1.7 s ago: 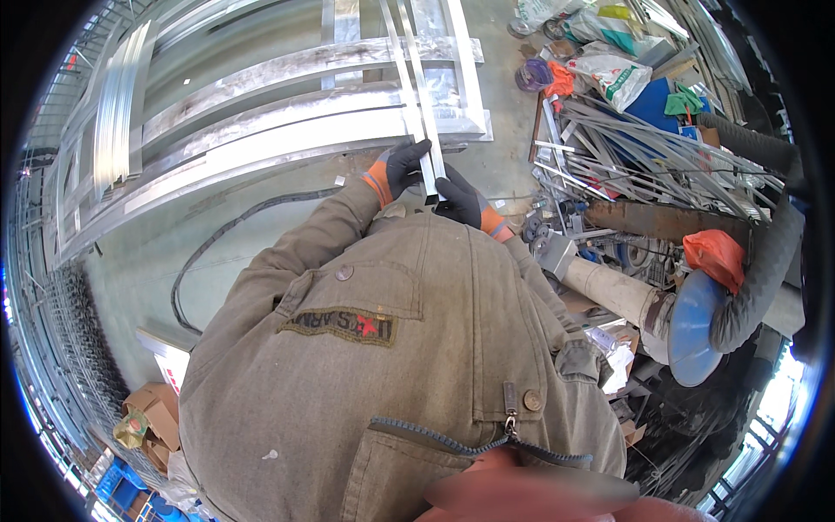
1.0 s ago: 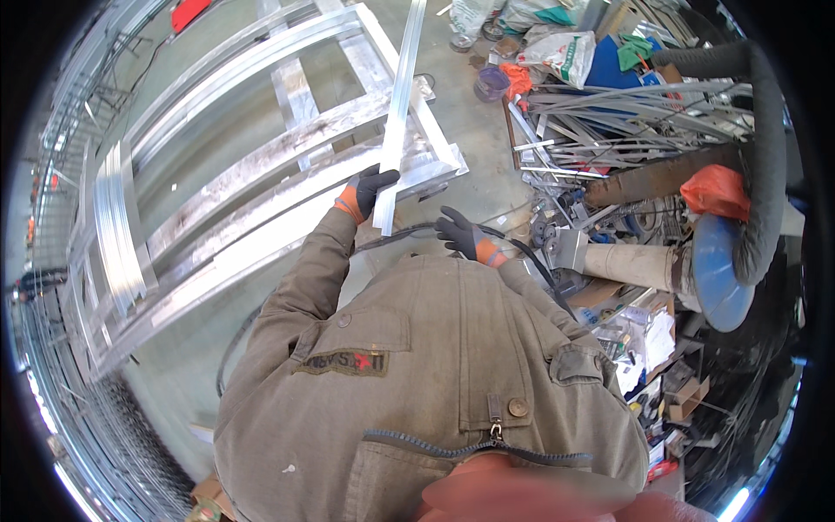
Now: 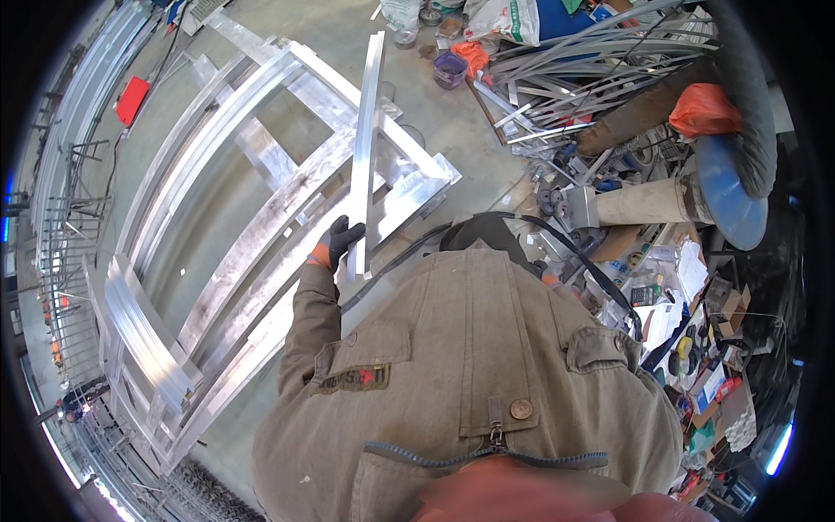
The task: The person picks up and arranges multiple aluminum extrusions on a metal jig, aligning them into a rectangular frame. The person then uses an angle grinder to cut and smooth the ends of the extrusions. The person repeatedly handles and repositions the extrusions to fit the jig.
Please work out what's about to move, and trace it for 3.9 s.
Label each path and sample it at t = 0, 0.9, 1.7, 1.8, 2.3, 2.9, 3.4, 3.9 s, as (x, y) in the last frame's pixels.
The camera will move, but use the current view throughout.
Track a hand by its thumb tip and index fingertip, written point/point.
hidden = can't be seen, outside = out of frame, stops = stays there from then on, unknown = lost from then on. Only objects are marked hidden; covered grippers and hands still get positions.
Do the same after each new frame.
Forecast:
short aluminum extrusion: (364, 150) (346, 147) (350, 92) (346, 84) (364, 240) stops
left hand: (355, 222)/(351, 219) (385, 237)/(336, 240) (375, 100)/(324, 101) (364, 85)/(318, 88) (308, 57)/(277, 65) (276, 61)/(266, 66) (280, 56)/(273, 67) (286, 55)/(282, 67)
right hand: (528, 276)/(528, 268) (520, 147)/(523, 147) (489, 107)/(488, 108) (491, 99)/(491, 103) (496, 74)/(501, 81) (373, 53)/(379, 55) (343, 94)/(345, 93) (334, 119)/(335, 118)

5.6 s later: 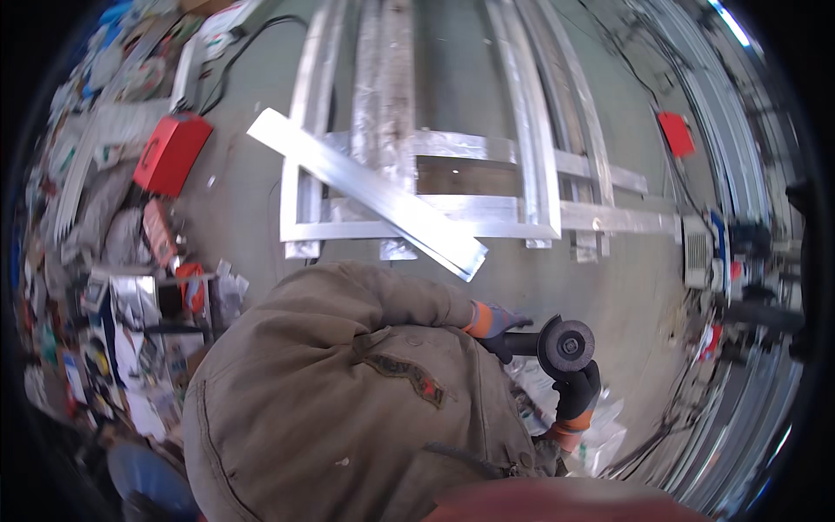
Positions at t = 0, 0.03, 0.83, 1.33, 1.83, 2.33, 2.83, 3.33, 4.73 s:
short aluminum extrusion: (370, 191) (370, 191) (370, 191) (370, 191) (370, 191) (370, 191) (370, 191) (370, 191) (389, 198)
black angle grinder: (541, 345) (542, 340) (489, 233) (469, 198) (434, 173) (431, 177) (467, 280) (484, 342) (412, 311)
left hand: (507, 357)/(529, 326) (506, 360)/(523, 333) (463, 298)/(454, 282) (437, 264)/(430, 241) (395, 238)/(392, 222) (362, 243)/(373, 211) (415, 312)/(416, 313) (426, 352)/(438, 343) (367, 210)/(382, 182)
right hand: (563, 377)/(561, 369) (565, 375)/(564, 366) (508, 281)/(510, 249) (458, 225)/(466, 191) (397, 177)/(409, 148) (423, 168)/(440, 148) (451, 302)/(439, 261) (511, 356)/(507, 340) (434, 312)/(429, 313)

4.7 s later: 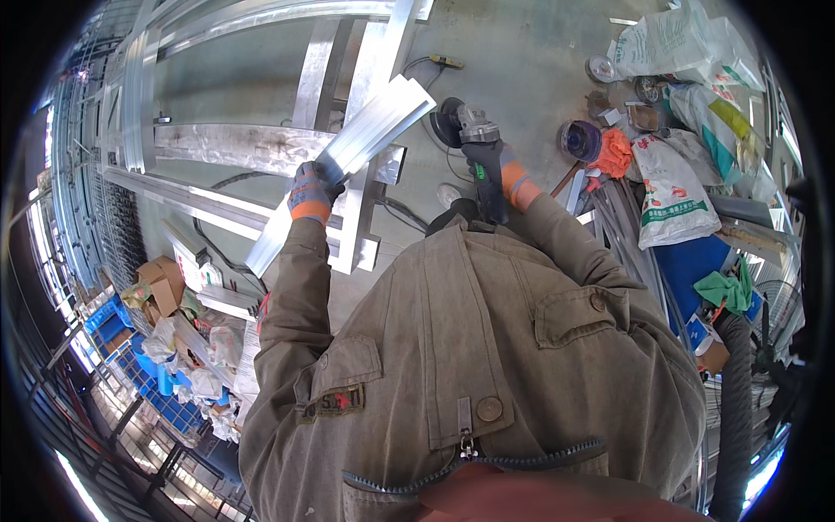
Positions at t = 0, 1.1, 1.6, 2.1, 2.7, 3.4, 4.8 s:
short aluminum extrusion: (335, 163) (342, 154) (342, 156) (339, 157) (289, 144) (319, 170) (330, 164)
black angle grinder: (483, 157) (497, 159) (491, 152) (491, 152) (527, 161) (516, 155) (474, 152)
left hand: (343, 187)/(319, 168) (343, 184)/(322, 150) (344, 184)/(324, 151) (341, 187)/(320, 153) (284, 156)/(279, 162) (278, 203)/(294, 189) (353, 167)/(316, 156)
right hand: (468, 148)/(470, 154) (487, 149)/(483, 150) (473, 143)/(474, 144) (478, 141)/(475, 142) (526, 142)/(517, 149) (513, 137)/(508, 148) (454, 147)/(457, 148)

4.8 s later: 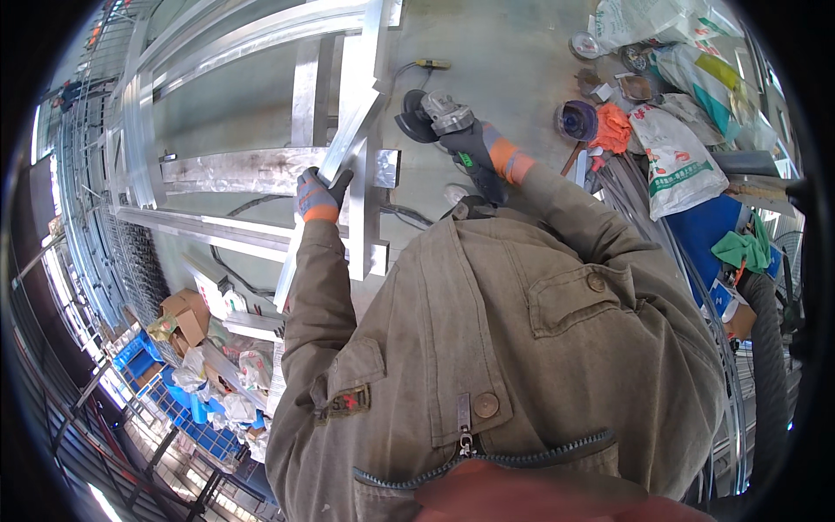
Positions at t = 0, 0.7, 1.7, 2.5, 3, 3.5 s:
short aluminum extrusion: (329, 176) (327, 176) (329, 172) (326, 160) (333, 160) (333, 160)
black angle grinder: (463, 144) (445, 133) (448, 116) (484, 129) (475, 122) (471, 119)
left hand: (352, 176)/(316, 171) (351, 170)/(322, 172) (351, 171)/(322, 170) (331, 160)/(320, 157) (467, 165)/(464, 128) (457, 158)/(465, 139)
right hand: (442, 142)/(446, 142) (423, 127)/(425, 129) (429, 106)/(427, 112) (474, 107)/(471, 121) (471, 98)/(469, 107) (465, 105)/(462, 117)

